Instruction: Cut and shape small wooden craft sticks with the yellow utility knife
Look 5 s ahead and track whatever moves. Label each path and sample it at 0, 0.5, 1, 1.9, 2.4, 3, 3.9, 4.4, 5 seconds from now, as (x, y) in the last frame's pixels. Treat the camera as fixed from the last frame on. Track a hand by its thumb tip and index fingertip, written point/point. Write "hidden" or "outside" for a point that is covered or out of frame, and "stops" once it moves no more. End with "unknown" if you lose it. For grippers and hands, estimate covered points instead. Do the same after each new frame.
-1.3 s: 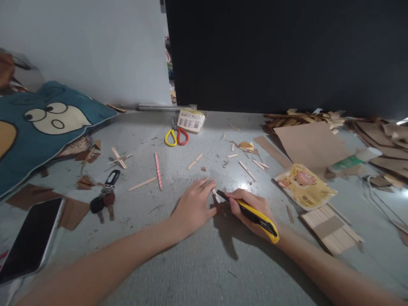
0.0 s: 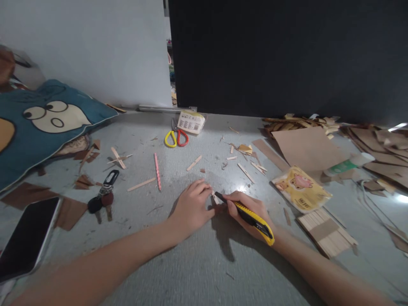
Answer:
yellow and black utility knife: (247, 215) (246, 214) (245, 216) (247, 198) (247, 189) (254, 198) (246, 214) (246, 213) (238, 216)
right hand: (228, 203)/(222, 202) (226, 203)/(222, 203) (227, 203)/(221, 203) (226, 189)/(228, 198) (228, 182)/(228, 190) (233, 185)/(230, 191) (226, 201)/(221, 201) (226, 202)/(221, 202) (220, 205)/(222, 210)

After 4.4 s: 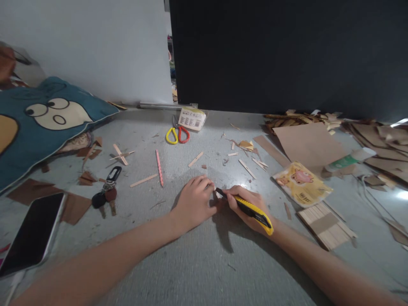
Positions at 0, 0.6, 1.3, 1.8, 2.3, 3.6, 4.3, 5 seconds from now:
yellow and black utility knife: (247, 207) (240, 210) (249, 183) (250, 201) (248, 207) (249, 187) (249, 186) (255, 186)
right hand: (227, 196)/(223, 197) (222, 200)/(223, 204) (230, 178)/(230, 184) (229, 189)/(229, 197) (227, 196)/(224, 198) (232, 180)/(230, 184) (232, 180)/(230, 183) (236, 175)/(236, 179)

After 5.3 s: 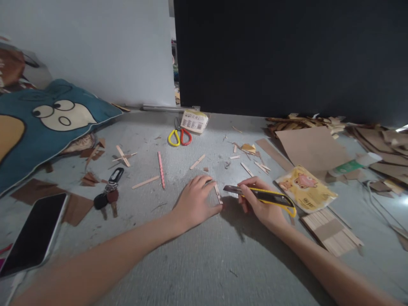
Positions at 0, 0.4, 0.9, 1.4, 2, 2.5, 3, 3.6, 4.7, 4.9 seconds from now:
yellow and black utility knife: (261, 196) (254, 205) (251, 211) (250, 203) (252, 191) (251, 192) (254, 192) (250, 214) (251, 211) (240, 207)
small wooden craft stick: (218, 193) (218, 193) (218, 194) (219, 194) (219, 195) (218, 195) (217, 184) (217, 182) (218, 183) (223, 194)
left hand: (222, 206)/(219, 187) (222, 205)/(219, 187) (222, 204)/(220, 189) (221, 204)/(220, 192) (226, 207)/(220, 191) (226, 205)/(220, 191) (220, 195)/(220, 174) (221, 188)/(218, 191) (222, 190)/(217, 190) (223, 199)/(224, 196)
right hand: (240, 184)/(241, 188) (232, 196)/(232, 198) (229, 198)/(230, 200) (228, 192)/(233, 200) (234, 183)/(238, 188) (235, 185)/(239, 188) (237, 182)/(236, 186) (232, 199)/(226, 194) (237, 192)/(232, 190) (227, 191)/(227, 194)

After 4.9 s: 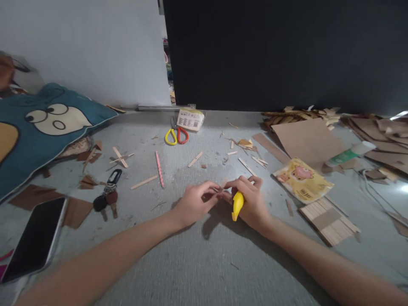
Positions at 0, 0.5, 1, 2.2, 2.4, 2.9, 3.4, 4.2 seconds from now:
yellow and black utility knife: (238, 202) (241, 209) (258, 208) (242, 206) (243, 205) (242, 208) (238, 213) (240, 214)
small wooden craft stick: (221, 190) (222, 192) (213, 178) stops
left hand: (221, 196)/(222, 192) (221, 199)/(224, 198) (217, 184)/(212, 180) (216, 183)/(210, 180) (216, 183)/(210, 180) (216, 183)/(209, 184) stops
right hand: (225, 187)/(225, 190) (226, 193)/(227, 199) (244, 195)/(236, 187) (230, 199)/(220, 189) (231, 197)/(221, 187) (229, 199)/(221, 188) (225, 202)/(218, 191) (227, 203)/(220, 191)

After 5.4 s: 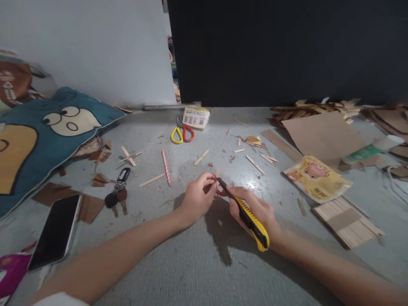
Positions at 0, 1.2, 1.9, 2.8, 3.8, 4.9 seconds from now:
yellow and black utility knife: (247, 214) (258, 204) (258, 203) (253, 202) (250, 197) (249, 209)
small wooden craft stick: (217, 180) (210, 173) (214, 176) (222, 179) (227, 183) (218, 178)
left hand: (220, 183)/(219, 183) (218, 175)/(217, 172) (218, 179)/(216, 179) (225, 183)/(215, 187) (225, 180)/(226, 190) (225, 182)/(219, 174)
right hand: (234, 202)/(227, 190) (243, 192)/(242, 180) (242, 191)/(240, 179) (233, 192)/(232, 183) (228, 189)/(232, 186) (238, 201)/(228, 187)

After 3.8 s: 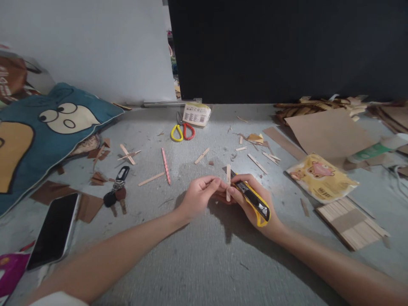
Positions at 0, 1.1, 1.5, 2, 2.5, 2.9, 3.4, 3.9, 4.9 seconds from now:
yellow and black utility knife: (251, 197) (251, 210) (248, 211) (243, 211) (243, 211) (244, 211) (246, 212) (240, 213) (241, 212)
small wooden craft stick: (228, 183) (219, 177) stops
left hand: (226, 179)/(227, 190) (226, 181)/(220, 173) (225, 181)/(221, 174) (221, 181)/(220, 175) (220, 181)/(220, 175) (218, 176)/(221, 177) (218, 173)/(219, 178) stops
right hand: (229, 189)/(233, 186) (239, 201)/(229, 187) (238, 203)/(224, 190) (234, 205)/(219, 192) (234, 204)/(221, 192) (235, 204)/(221, 191) (235, 202)/(222, 190) (232, 207)/(218, 191) (232, 205)/(218, 190)

